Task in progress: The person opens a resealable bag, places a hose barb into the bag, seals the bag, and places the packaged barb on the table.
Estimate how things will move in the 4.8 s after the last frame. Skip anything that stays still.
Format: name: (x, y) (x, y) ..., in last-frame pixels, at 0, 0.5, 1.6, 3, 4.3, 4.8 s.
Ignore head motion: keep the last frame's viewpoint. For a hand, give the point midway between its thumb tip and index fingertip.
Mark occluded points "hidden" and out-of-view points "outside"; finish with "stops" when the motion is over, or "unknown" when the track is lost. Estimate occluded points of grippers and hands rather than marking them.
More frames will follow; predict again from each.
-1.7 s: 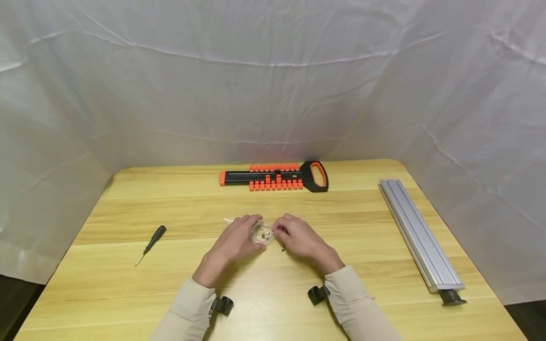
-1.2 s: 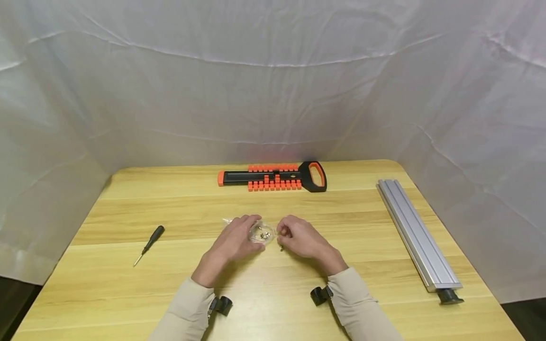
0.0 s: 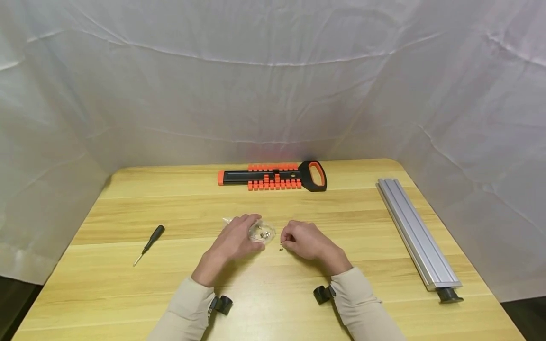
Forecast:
right hand: (284, 244) (281, 236) (278, 235) (283, 250) (270, 234) (270, 238)

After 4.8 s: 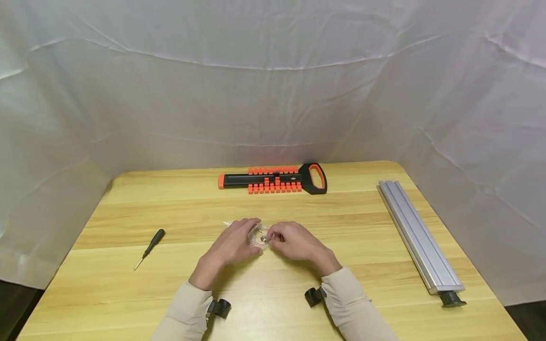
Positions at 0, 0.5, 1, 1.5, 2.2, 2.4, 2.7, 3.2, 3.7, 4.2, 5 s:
clear resealable plastic bag: (256, 236) (255, 239) (252, 239) (247, 240) (251, 239) (253, 240) (263, 243) (275, 245) (277, 244) (279, 229) (281, 226)
left hand: (262, 234) (256, 231) (249, 226) (229, 227) (232, 228) (234, 227) (239, 239) (256, 260) (259, 263) (263, 249) (265, 238)
right hand: (270, 241) (266, 246) (266, 249) (265, 250) (273, 246) (277, 243) (287, 235) (287, 225) (289, 219) (293, 210) (297, 207)

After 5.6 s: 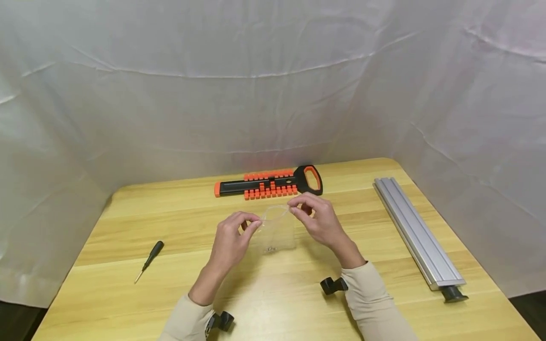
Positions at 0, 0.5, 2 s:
left hand: (262, 222) (254, 213) (261, 212)
right hand: (290, 209) (286, 222) (289, 210)

